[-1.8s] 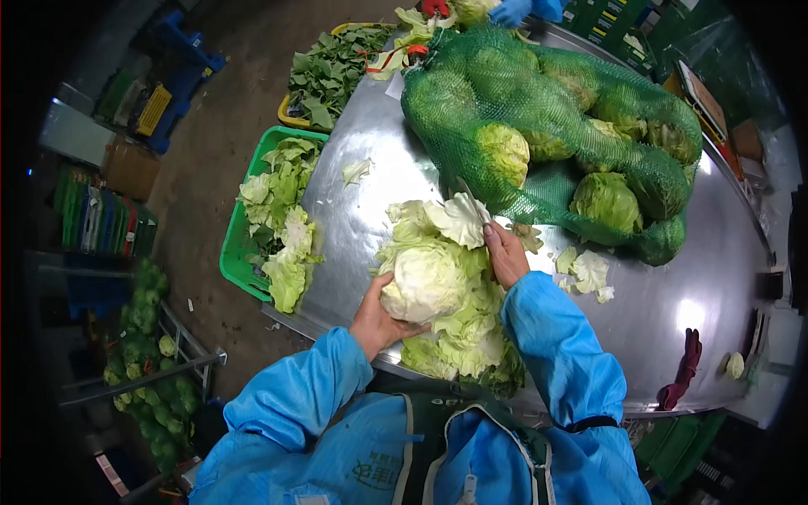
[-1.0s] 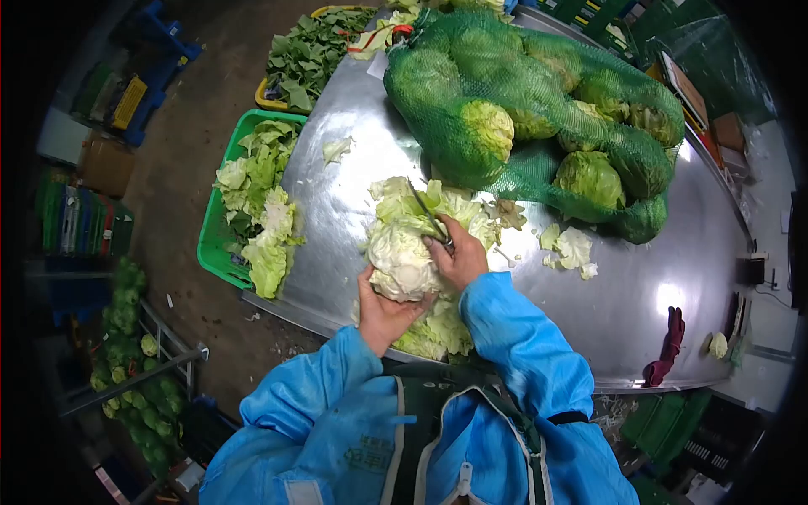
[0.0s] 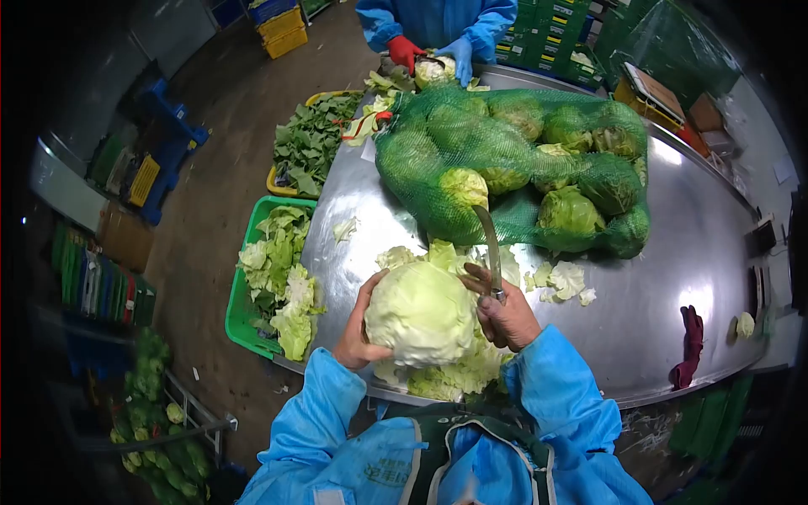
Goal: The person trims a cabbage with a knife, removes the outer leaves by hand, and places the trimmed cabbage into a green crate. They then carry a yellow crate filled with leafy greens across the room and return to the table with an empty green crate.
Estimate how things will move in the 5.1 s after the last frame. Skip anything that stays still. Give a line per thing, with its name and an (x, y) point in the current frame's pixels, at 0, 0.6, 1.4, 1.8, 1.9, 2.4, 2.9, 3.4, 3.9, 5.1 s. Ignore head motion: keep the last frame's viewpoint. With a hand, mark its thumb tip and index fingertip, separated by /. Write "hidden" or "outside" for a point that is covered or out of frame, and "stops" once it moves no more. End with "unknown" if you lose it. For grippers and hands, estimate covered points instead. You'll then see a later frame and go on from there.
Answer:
pale trimmed cabbage: (420, 314) (502, 305) (429, 288) (398, 319) (417, 320) (494, 350) (539, 363) (587, 370) (682, 326) (720, 187)
curved knife with wooden handle: (494, 259) (539, 264) (498, 275) (469, 356) (461, 384) (476, 405) (497, 395) (556, 337) (704, 358) (639, 308)
maroon cloth: (689, 347) (689, 347) (689, 347) (689, 347) (689, 347) (689, 347) (689, 347) (689, 347) (696, 340) (651, 356)
pile of pale cabbage leaves: (448, 316) (448, 316) (448, 316) (448, 316) (448, 316) (448, 316) (448, 316) (448, 316) (448, 316) (373, 285)
left hand: (388, 349)/(392, 273) (448, 336)/(435, 245) (370, 338)/(408, 283) (372, 353)/(430, 327) (377, 367)/(434, 339) (403, 401)/(441, 346) (412, 408)/(447, 348) (499, 323)/(507, 330) (633, 282)/(635, 301) (439, 321)/(440, 297)
right hand: (478, 302)/(469, 269) (533, 292)/(492, 279) (473, 321)/(458, 303) (492, 373)/(492, 349) (491, 394)/(494, 374) (508, 392)/(513, 380) (517, 401)/(520, 383) (560, 350)/(537, 343) (694, 354)/(700, 364) (629, 308)/(624, 313)

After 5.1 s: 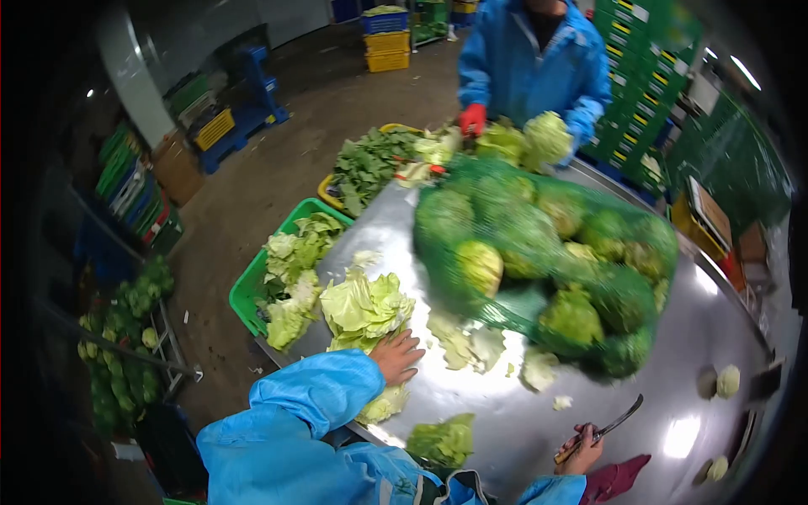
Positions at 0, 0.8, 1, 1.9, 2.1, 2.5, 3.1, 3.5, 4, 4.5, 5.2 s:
green cabbage with pale heart: (468, 275) (468, 275) (468, 275) (468, 290) (472, 285) (474, 285) (480, 324) (462, 322) (408, 372) (363, 393) (394, 371)
curved knife with wooden handle: (603, 429) (380, 320) (451, 364) (517, 299) (515, 295) (511, 304) (518, 358) (522, 378) (488, 389) (424, 384) (409, 383)
green mesh sack of cabbages: (545, 260) (545, 260) (545, 260) (542, 253) (537, 245) (534, 244) (542, 264) (511, 271) stops
pile of pale cabbage leaves: (366, 316) (320, 308) (319, 280) (314, 287) stops
large dark green cabbage leaf: (441, 442) (356, 323) (386, 318) stops
left hand: (413, 372)/(422, 351) (314, 267)/(314, 251) (352, 237)/(352, 221) (471, 294)/(479, 260) (476, 294)/(483, 258) (454, 276)/(436, 255) (451, 272)/(454, 266) (409, 273)/(408, 267) (363, 383)/(365, 344) (349, 388)/(346, 352) (388, 404)/(383, 340)
right hand: (593, 426)/(587, 429) (363, 327)/(364, 323) (432, 364)/(431, 362) (508, 289)/(504, 285) (505, 287)/(496, 283) (501, 295)/(499, 288) (506, 349)/(510, 338) (507, 372)/(505, 360) (468, 388)/(467, 377) (404, 392)/(404, 385) (409, 413)/(420, 407)

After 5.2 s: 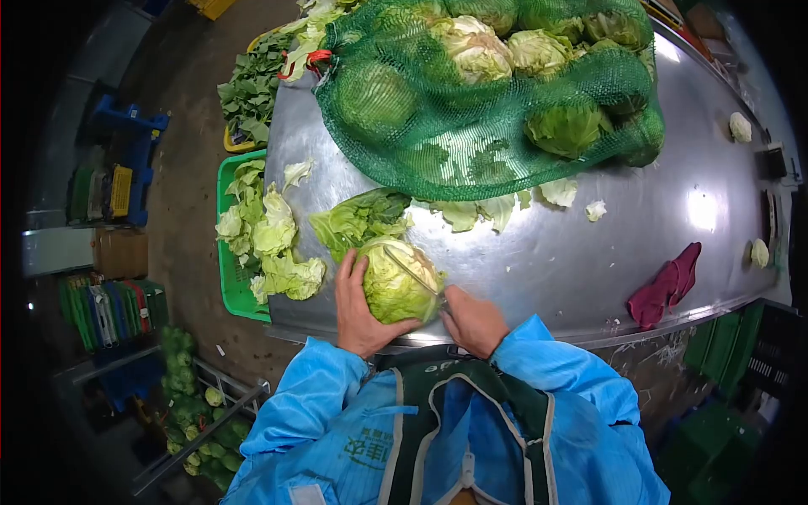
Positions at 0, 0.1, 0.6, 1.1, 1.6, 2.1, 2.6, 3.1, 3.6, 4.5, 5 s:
green cabbage with pale heart: (398, 282) (398, 274) (403, 250) (357, 297) (370, 306) (375, 294) (347, 312) (346, 303) (353, 297) (363, 269) (348, 275)
curved knife with wooden handle: (424, 282) (428, 279) (446, 262) (400, 278) (393, 277) (401, 244) (462, 254) (350, 286) (426, 224) (395, 205) (466, 210)
left hand: (417, 320)/(362, 256) (421, 311)/(366, 249) (423, 283)/(381, 221) (354, 315)/(311, 280) (373, 318)/(320, 279) (374, 302)/(331, 269) (338, 325)/(308, 301) (348, 307)/(315, 282) (346, 303)/(315, 258) (366, 286)/(322, 248) (337, 290)/(310, 259)
right hand: (445, 315)/(452, 301) (447, 311)/(455, 299) (451, 283)/(453, 271) (413, 302)/(402, 268) (407, 292)/(408, 260) (399, 255)/(405, 245) (458, 274)/(457, 265) (365, 293)/(358, 255) (427, 233)/(434, 224) (399, 214)/(411, 208) (452, 233)/(460, 212)

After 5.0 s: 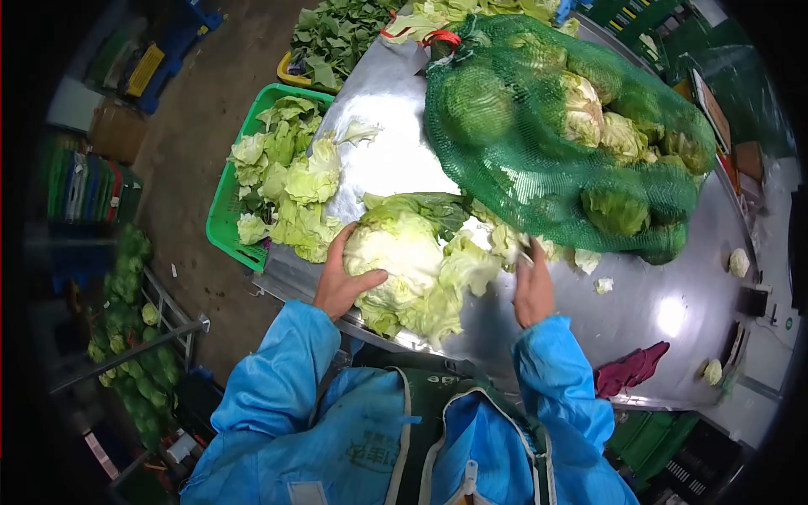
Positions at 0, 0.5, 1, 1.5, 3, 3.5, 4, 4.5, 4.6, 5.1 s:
green cabbage with pale heart: (393, 260) (413, 262) (420, 249) (384, 248) (383, 277) (398, 258) (404, 242) (423, 256) (416, 265) (406, 261)
curved knife with wooden handle: (525, 246) (439, 253) (444, 233) (484, 266) (477, 216) (423, 255) (419, 213) (475, 196) (470, 222) (498, 223)
left hand: (381, 272)/(354, 227) (418, 280)/(371, 229) (424, 272)/(379, 219) (378, 273)/(337, 224) (382, 316)/(334, 258) (418, 291)/(362, 237) (422, 268)/(375, 215) (421, 288)/(389, 225) (407, 298)/(375, 234) (418, 272)/(364, 220)
right hand: (509, 261)/(516, 245) (448, 266)/(455, 228) (453, 242)/(456, 212) (482, 276)/(484, 260) (476, 222)/(479, 212) (428, 270)/(432, 229) (431, 224)/(435, 204) (472, 201)/(471, 201) (469, 226)/(469, 222) (491, 240)/(502, 223)

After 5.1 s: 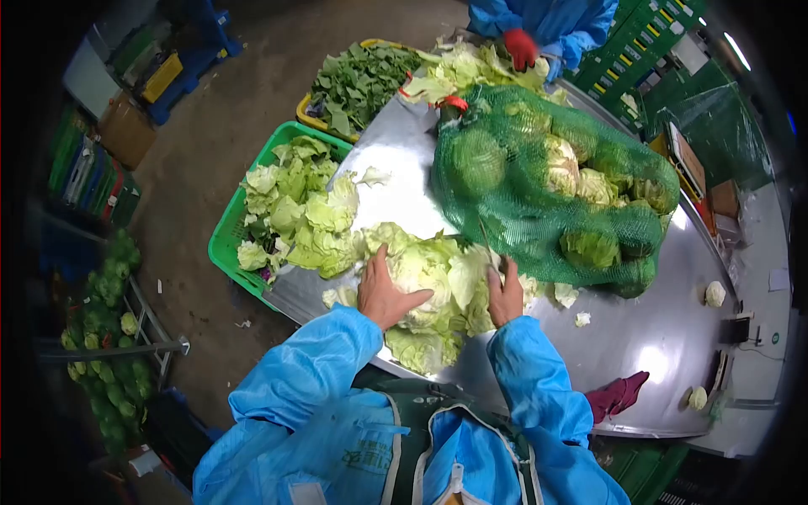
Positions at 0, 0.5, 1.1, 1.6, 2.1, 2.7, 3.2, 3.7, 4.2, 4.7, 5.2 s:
green cabbage with pale heart: (415, 283) (432, 287) (417, 294) (383, 311) (382, 296) (372, 280) (409, 288) (428, 295) (469, 290) (477, 284) (475, 282)
curved knife with wooden handle: (491, 256) (460, 233) (435, 240) (455, 264) (419, 275) (450, 245) (449, 267) (469, 266) (496, 319) (488, 291) (475, 292)
left hand: (426, 292)/(382, 246) (444, 303)/(413, 244) (420, 317)/(394, 265) (380, 347)/(340, 291) (389, 320)/(370, 268) (331, 264)/(357, 259) (362, 282)/(412, 284) (423, 323)/(402, 265) (466, 321)/(474, 262) (484, 299)/(482, 245) (476, 301)/(473, 247)
right hand: (486, 269)/(495, 258) (447, 241)/(464, 232) (418, 257)/(433, 248) (423, 282)/(443, 247) (411, 278)/(416, 267) (431, 271)/(439, 263) (433, 307)/(447, 261) (457, 278)/(458, 281) (489, 331)/(497, 332) (487, 316)/(499, 312) (491, 305)/(499, 299)

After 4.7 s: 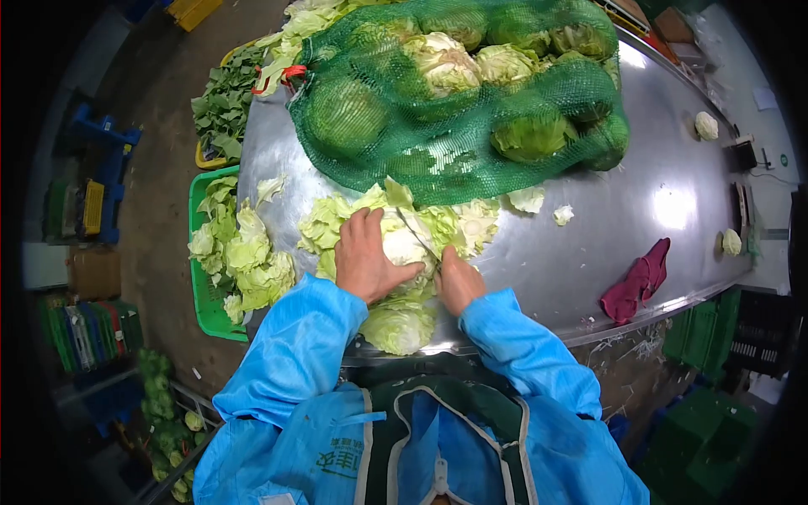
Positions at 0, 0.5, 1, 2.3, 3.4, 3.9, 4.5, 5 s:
green cabbage with pale heart: (395, 254) (391, 252) (362, 274) (351, 317) (359, 288) (362, 303) (347, 304) (357, 309)
curved knife with wooden handle: (424, 245) (406, 257) (385, 270) (379, 279) (408, 320) (377, 279) (361, 321) (367, 331)
left hand: (413, 264)/(378, 209) (404, 271)/(370, 216) (376, 306)/(330, 251) (318, 305)/(322, 295) (311, 286)/(358, 269) (316, 304)/(360, 281) (307, 310)/(350, 283) (322, 313)/(365, 289)
right hand: (436, 272)/(448, 261) (441, 253)/(449, 241) (394, 284)/(407, 252) (363, 315)/(381, 273) (379, 344)/(380, 273) (377, 329)/(384, 269) (382, 333)/(379, 273) (391, 333)/(381, 284)

